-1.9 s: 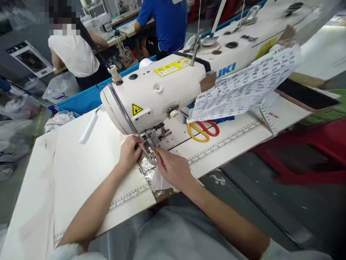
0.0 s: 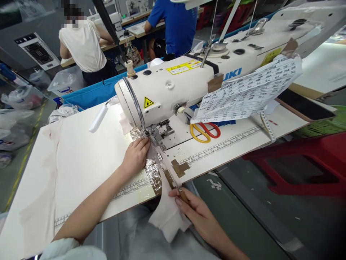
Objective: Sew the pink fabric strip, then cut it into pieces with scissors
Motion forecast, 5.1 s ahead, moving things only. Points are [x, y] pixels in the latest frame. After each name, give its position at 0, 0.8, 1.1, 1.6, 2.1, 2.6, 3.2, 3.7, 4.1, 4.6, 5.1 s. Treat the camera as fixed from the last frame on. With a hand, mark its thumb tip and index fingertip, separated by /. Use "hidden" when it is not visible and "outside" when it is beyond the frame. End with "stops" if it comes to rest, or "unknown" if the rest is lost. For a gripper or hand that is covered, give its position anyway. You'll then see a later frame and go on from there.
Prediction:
wooden-handled awl: [182, 194] [180, 175] [174, 179] [183, 172] [177, 168] [171, 162] [165, 159] [155, 177] [172, 160] [159, 147] [158, 148]
pale pink fabric piece: [168, 206] [167, 186] [160, 199] [167, 180] [164, 177] [161, 173] [158, 171] [150, 174] [154, 163] [149, 157] [148, 158]
left hand: [144, 150]/[152, 142] [145, 146]/[153, 142] [145, 145]/[152, 142] [145, 146]/[153, 143] [144, 147]/[153, 143] [144, 148]/[151, 142] [145, 147]/[148, 138] [144, 139]/[147, 140] stops
right hand: [176, 196]/[170, 196] [172, 176]/[168, 174] [169, 183]/[163, 181] [179, 173]/[174, 169] [175, 168]/[169, 163] [171, 163]/[164, 156] [165, 161]/[159, 155] [163, 179]/[151, 177] [171, 161]/[166, 157] [162, 152]/[158, 146] [161, 152]/[157, 146]

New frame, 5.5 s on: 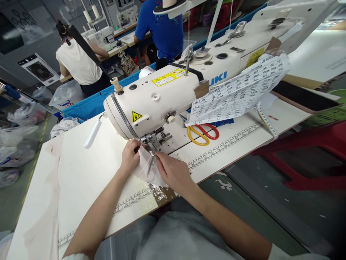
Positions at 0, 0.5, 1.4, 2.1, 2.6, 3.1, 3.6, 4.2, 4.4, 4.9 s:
wooden-handled awl: [155, 154] [155, 154] [155, 154] [182, 191] [179, 189] [174, 181] [169, 176] [163, 172] [161, 169] [162, 173]
pale pink fabric piece: [147, 166] [147, 166] [146, 166] [162, 184] [162, 185] [162, 182] [161, 181] [158, 174] [154, 172] [152, 164]
left hand: [143, 146]/[144, 148] [143, 146]/[144, 148] [143, 146]/[143, 147] [147, 158]/[150, 149] [146, 161]/[151, 149] [147, 161]/[151, 149] [151, 166]/[153, 151] [150, 164]/[152, 150] [147, 160]/[149, 147] [151, 163]/[152, 152]
right hand: [158, 160]/[155, 154] [159, 160]/[155, 154] [158, 159]/[155, 153] [187, 195]/[176, 187] [185, 193]/[175, 186] [181, 184]/[173, 180] [176, 180]/[169, 177] [170, 177]/[164, 174] [167, 174]/[162, 171] [167, 179]/[161, 174]

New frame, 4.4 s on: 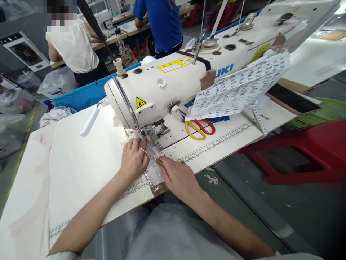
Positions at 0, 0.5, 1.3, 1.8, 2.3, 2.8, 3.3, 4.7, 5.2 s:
wooden-handled awl: [158, 161] [159, 165] [179, 165] [179, 165] [180, 166] [152, 155] [151, 153] [169, 165] [155, 168]
pale pink fabric piece: [152, 163] [150, 156] [132, 138] [128, 136] [126, 132] [123, 129] [121, 128] [120, 122] [118, 122]
left hand: [145, 152]/[147, 139] [149, 155]/[150, 144] [149, 158]/[150, 146] [151, 159]/[151, 146] [150, 157]/[150, 145] [145, 151]/[148, 141] [143, 150]/[146, 140] [113, 130]/[112, 124] [36, 222]/[38, 219]
right hand: [165, 166]/[159, 163] [164, 170]/[159, 166] [179, 165]/[174, 164] [179, 166]/[173, 162] [176, 164]/[172, 154] [154, 162]/[149, 159] [153, 159]/[149, 155] [164, 168]/[159, 158] unknown

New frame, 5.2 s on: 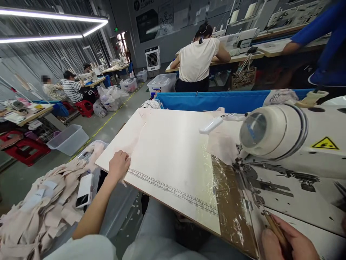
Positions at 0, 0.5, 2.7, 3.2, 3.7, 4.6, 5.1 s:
wooden-handled awl: [257, 218] [234, 202] hidden hidden outside outside outside
pale pink fabric piece: [130, 148] [144, 142] [248, 250] [248, 245] [258, 240] [265, 234] [266, 235]
left hand: [129, 157]/[129, 157] [153, 157]/[155, 157] [244, 198]/[245, 179] [243, 192]/[244, 175] [245, 199]/[250, 187] [253, 207]/[250, 190] [242, 192]/[247, 184]

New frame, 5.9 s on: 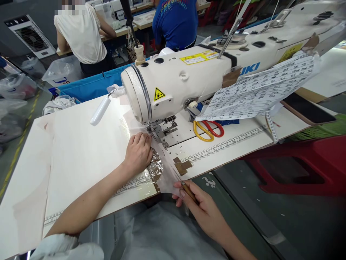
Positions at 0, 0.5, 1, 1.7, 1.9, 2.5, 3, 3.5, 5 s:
wooden-handled awl: [188, 191] [189, 192] [186, 187] [205, 196] [193, 205] [162, 145] [161, 144] [159, 144] [201, 197]
pale pink fabric piece: [168, 173] [165, 170] [164, 165] [182, 189] [172, 200] [166, 174] [165, 171] [165, 172] [180, 185]
left hand: [150, 147]/[152, 136] [152, 148]/[153, 138] [154, 152]/[156, 141] [149, 142]/[152, 137] [147, 136]/[149, 138] [149, 133]/[147, 137] [149, 132]/[147, 136] [149, 133]/[148, 136] [150, 149]/[156, 140]
right hand: [180, 188]/[174, 186] [181, 190]/[175, 190] [178, 184]/[173, 183] [195, 194]/[184, 186] [191, 204]/[174, 195] [166, 151]/[162, 144] [164, 149]/[160, 143] [164, 150]/[160, 143] [194, 196]/[186, 191]

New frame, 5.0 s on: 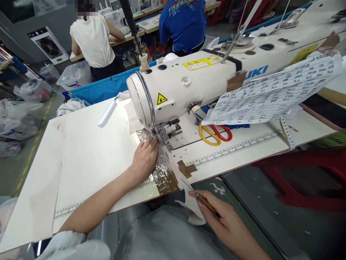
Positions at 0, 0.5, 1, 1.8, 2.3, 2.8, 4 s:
wooden-handled awl: [205, 203] [187, 188] [188, 179] [181, 165] [176, 158] [175, 156] [168, 148]
pale pink fabric piece: [184, 189] [175, 206] [178, 185] [169, 179] [167, 176] [165, 173] [158, 160]
left hand: [154, 151]/[160, 142] [150, 148]/[158, 140] [151, 145]/[158, 139] [149, 142]/[158, 140] [152, 146]/[160, 143] [152, 146]/[157, 138] [151, 136]/[153, 137]
right hand: [198, 201]/[190, 195] [184, 193]/[177, 189] [185, 179]/[178, 173] [179, 165]/[173, 163] [175, 158]/[170, 156] [173, 158]/[168, 153] [169, 153]/[165, 146]

